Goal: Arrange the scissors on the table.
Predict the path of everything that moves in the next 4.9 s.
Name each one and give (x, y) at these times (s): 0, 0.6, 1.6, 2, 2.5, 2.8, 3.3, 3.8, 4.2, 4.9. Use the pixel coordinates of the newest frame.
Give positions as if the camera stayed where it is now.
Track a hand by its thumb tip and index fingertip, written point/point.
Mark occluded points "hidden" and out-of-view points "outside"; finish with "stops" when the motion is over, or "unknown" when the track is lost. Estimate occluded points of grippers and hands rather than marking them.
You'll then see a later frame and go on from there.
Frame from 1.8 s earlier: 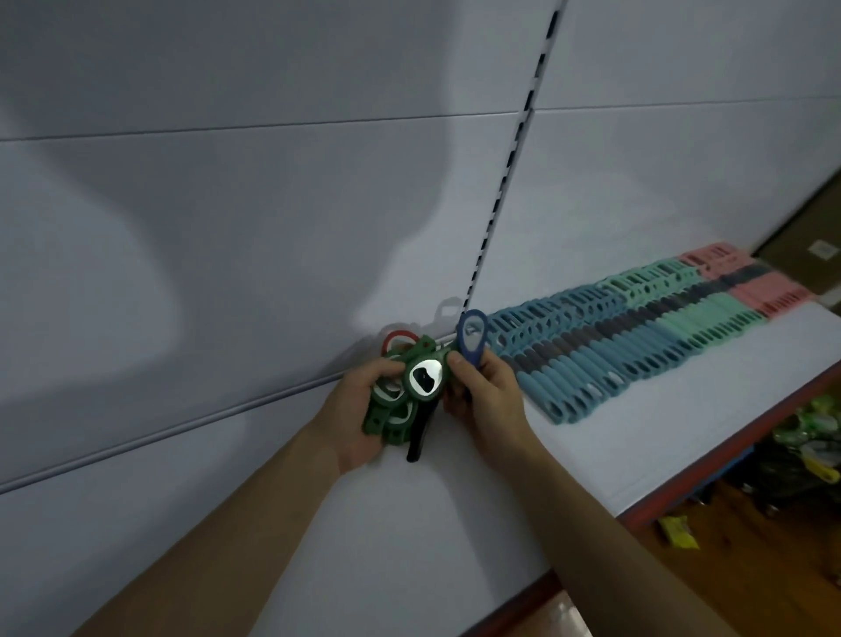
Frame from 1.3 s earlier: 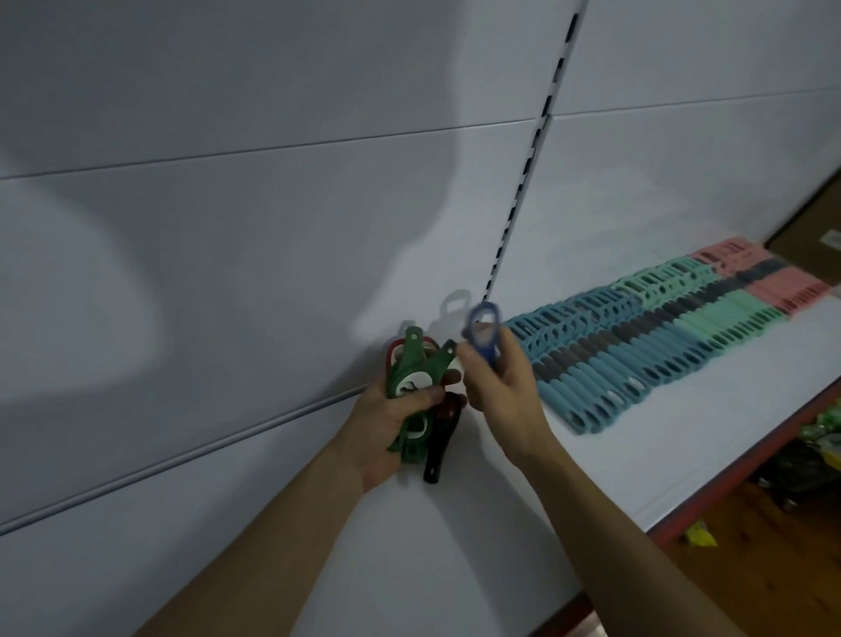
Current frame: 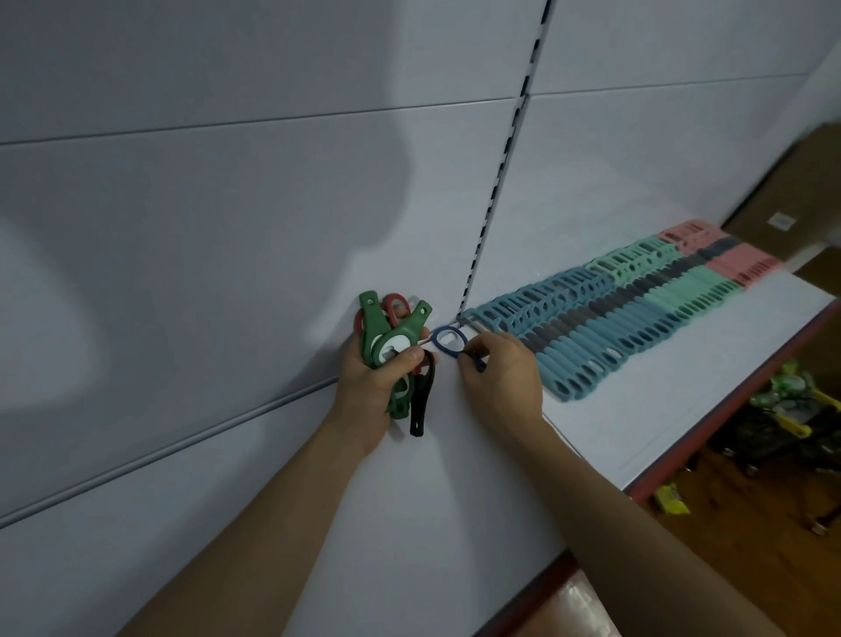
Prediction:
bunch of green and red bottle openers: (392, 349) (394, 349) (403, 373) (394, 367) (389, 370) (397, 371) (391, 370) (396, 375) (403, 363) (429, 376)
black bottle opener: (422, 391) (437, 383) (462, 365) (461, 362) (466, 357) (471, 360) (487, 342) stops
green bottle opener: (398, 341) (404, 344) (430, 373) (421, 368) (412, 371) (427, 374) (441, 356) (452, 355) (461, 354) (461, 354)
red bottle opener: hidden hidden (462, 315) (466, 312) (450, 318) (462, 323) (442, 332) (485, 346) (514, 351) (517, 350)
left hand: (421, 352)/(411, 318) (425, 355)/(419, 314) (428, 373)/(442, 343) (415, 355)/(429, 335) (409, 355)/(420, 333) (423, 358)/(431, 335) (423, 344)/(419, 335) (431, 364)/(429, 315) (423, 385)/(425, 338) (444, 381)/(433, 360)
right hand: (467, 353)/(467, 353) (438, 390)/(447, 350) (458, 366)/(445, 353) (435, 376)/(447, 354) (452, 370)/(458, 354) (452, 364)/(454, 349) (457, 341)/(458, 337) (436, 360)/(445, 362) (454, 346)/(459, 352) (466, 369)/(453, 354)

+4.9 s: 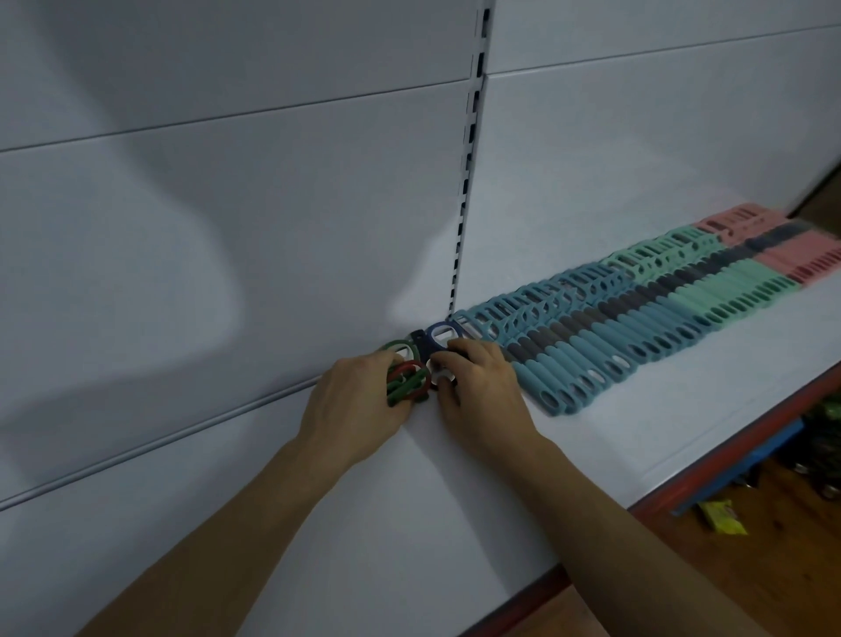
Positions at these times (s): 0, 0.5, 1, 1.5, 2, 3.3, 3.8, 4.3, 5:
bunch of green and red bottle openers: (403, 384) (401, 376) (314, 385) (290, 407) (289, 415) (351, 397) (269, 401) (316, 420) (341, 403)
green bottle opener: (401, 352) (401, 352) (401, 352) (401, 352) (389, 367) (385, 355) (392, 360) (398, 364) (401, 369)
red bottle opener: (411, 377) (416, 376) (363, 367) (339, 406) (332, 409) stops
green bottle opener: hidden hidden hidden hidden hidden (380, 400) (346, 364) (344, 400) (356, 385)
left hand: (419, 389)/(409, 366) (418, 388)/(410, 358) (358, 366)/(353, 341) (304, 402)/(325, 352) (330, 403)/(323, 377) (398, 430)/(385, 395) (307, 406)/(294, 399) (344, 425)/(333, 388) (372, 406)/(345, 377)
right hand: (446, 376)/(435, 359) (446, 373)/(431, 349) (423, 350)/(412, 339) (387, 394)/(382, 384) (400, 386)/(402, 376) (385, 394)/(369, 380) (341, 364)/(330, 355) (408, 374)/(408, 345) (411, 389)/(416, 360)

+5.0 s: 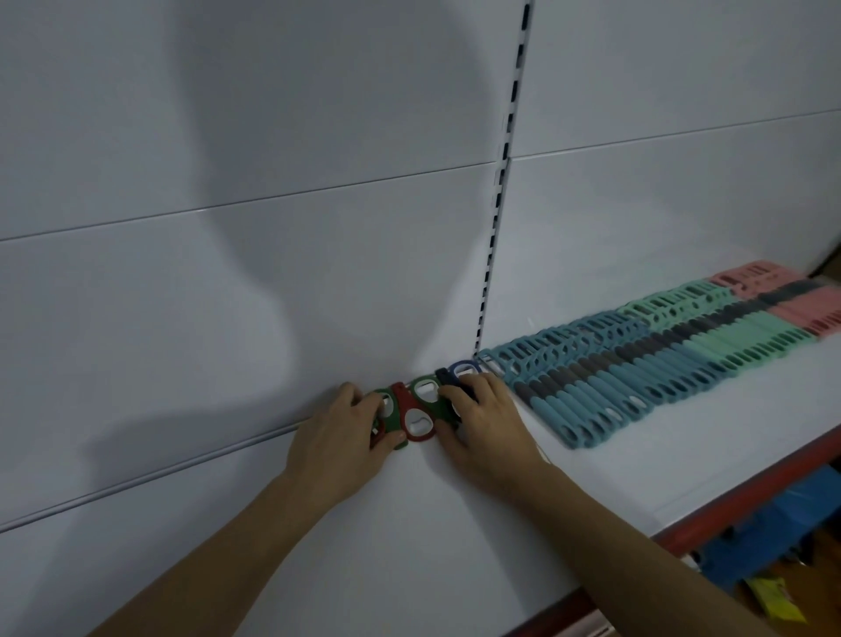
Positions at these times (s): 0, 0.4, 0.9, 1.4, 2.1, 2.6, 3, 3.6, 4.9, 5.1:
bunch of green and red bottle openers: (376, 427) (346, 418) (325, 434) (314, 445) (352, 437) (350, 449) (345, 451) (352, 445) (305, 469) (317, 462)
left hand: (404, 430)/(381, 403) (365, 364)/(363, 374) (327, 360)/(326, 379) (348, 449)/(333, 421) (385, 444)/(362, 420) (380, 446)/(357, 426) (373, 450)/(354, 428) (384, 449)/(363, 427) (330, 471)/(331, 428) (344, 465)/(336, 426)
right hand: (440, 416)/(445, 392) (401, 408)/(413, 385) (345, 424)/(341, 406) (380, 444)/(360, 435) (437, 419)/(443, 395) (449, 422)/(450, 394) (417, 438)/(410, 404) (395, 447)/(393, 409) (372, 421)/(369, 400) (370, 421)/(372, 402)

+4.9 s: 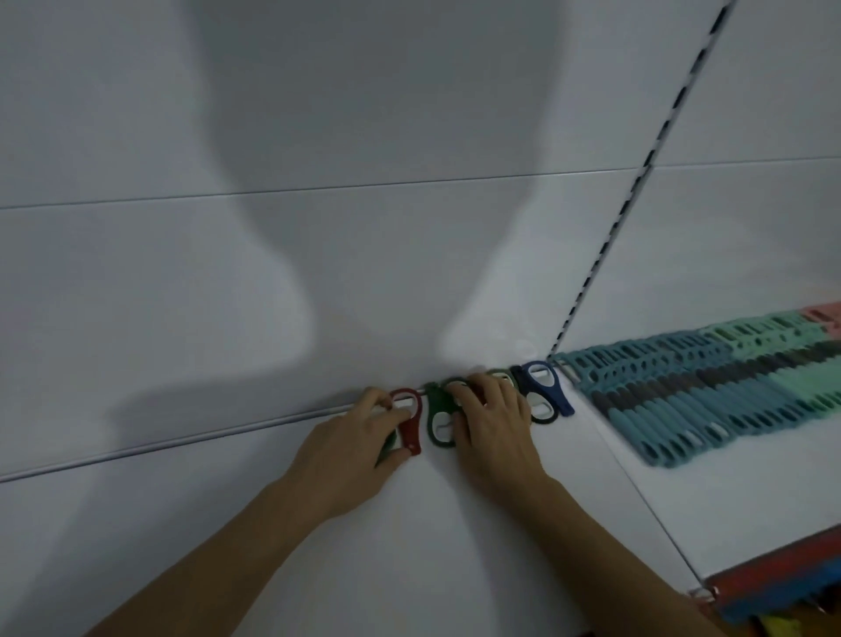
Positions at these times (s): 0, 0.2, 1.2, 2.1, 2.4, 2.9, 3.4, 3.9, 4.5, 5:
bunch of green and red bottle openers: (386, 444) (397, 439) (336, 432) (378, 450) (377, 450) (324, 449) (286, 454) (344, 455) (354, 450) (318, 442)
green bottle opener: hidden hidden (378, 438) (394, 430) (393, 432) (385, 442) stops
green bottle opener: hidden hidden hidden hidden hidden (354, 430) (340, 439) (356, 427) (365, 424) (366, 424)
left hand: (411, 449)/(411, 408) (425, 446)/(416, 407) (356, 426)/(367, 405) (394, 449)/(397, 418) (393, 449)/(400, 413) (357, 408)/(365, 377) (313, 445)/(323, 424) (368, 457)/(362, 420) (380, 456)/(369, 415) (330, 433)/(352, 407)
right hand: (453, 408)/(448, 387) (454, 408)/(450, 389) (390, 426)/(401, 415) (491, 408)/(506, 385) (491, 410)/(506, 385) (377, 430)/(381, 406) (360, 417)/(374, 396) (414, 423)/(422, 395) (416, 422)/(424, 395) (434, 419)/(431, 400)

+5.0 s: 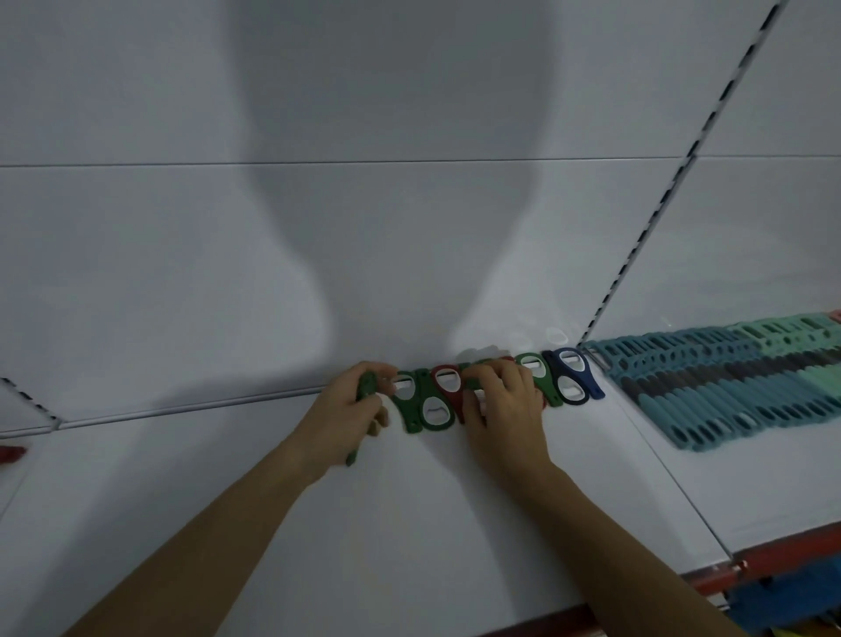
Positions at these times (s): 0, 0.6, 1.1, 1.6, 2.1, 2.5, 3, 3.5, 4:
bunch of green and red bottle openers: (363, 407) (298, 385) hidden hidden hidden hidden hidden hidden hidden
green bottle opener: hidden hidden hidden (358, 421) (334, 412) (344, 408) (358, 407) (355, 414) (355, 414)
left hand: (374, 400)/(395, 377) (311, 376)/(333, 364) (368, 431)/(367, 396) (371, 420)/(378, 391) (325, 397)/(324, 368) (341, 437)/(342, 402) (347, 435)/(350, 404) (243, 454)/(223, 423) outside
right hand: (471, 394)/(468, 376) (388, 405)/(375, 402) (419, 401)/(414, 379) (420, 399)/(417, 380) (421, 398)/(419, 384) (422, 397)/(423, 382) (424, 397)/(425, 381) (358, 397)/(355, 373) outside

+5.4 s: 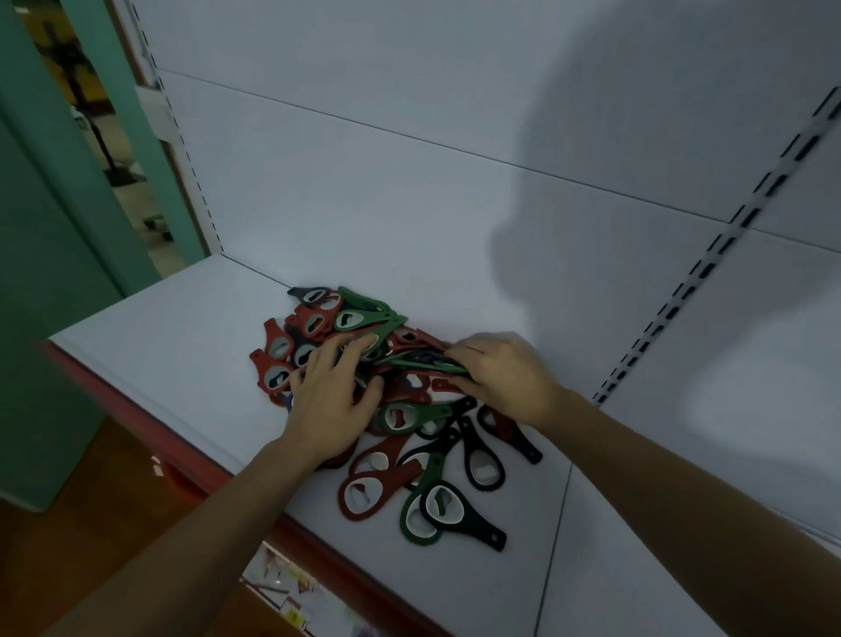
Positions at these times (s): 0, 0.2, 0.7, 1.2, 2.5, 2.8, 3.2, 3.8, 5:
bunch of black and green bottle openers: (427, 363) (451, 366) (417, 375) (461, 320) outside outside outside outside outside
left hand: (379, 378)/(374, 336) (377, 374)/(376, 343) (379, 392)/(380, 346) (372, 382)/(371, 345) outside outside outside outside outside
right hand: (445, 372)/(449, 355) (463, 371)/(471, 359) (428, 382)/(414, 328) (451, 338)/(457, 320) outside outside outside outside outside

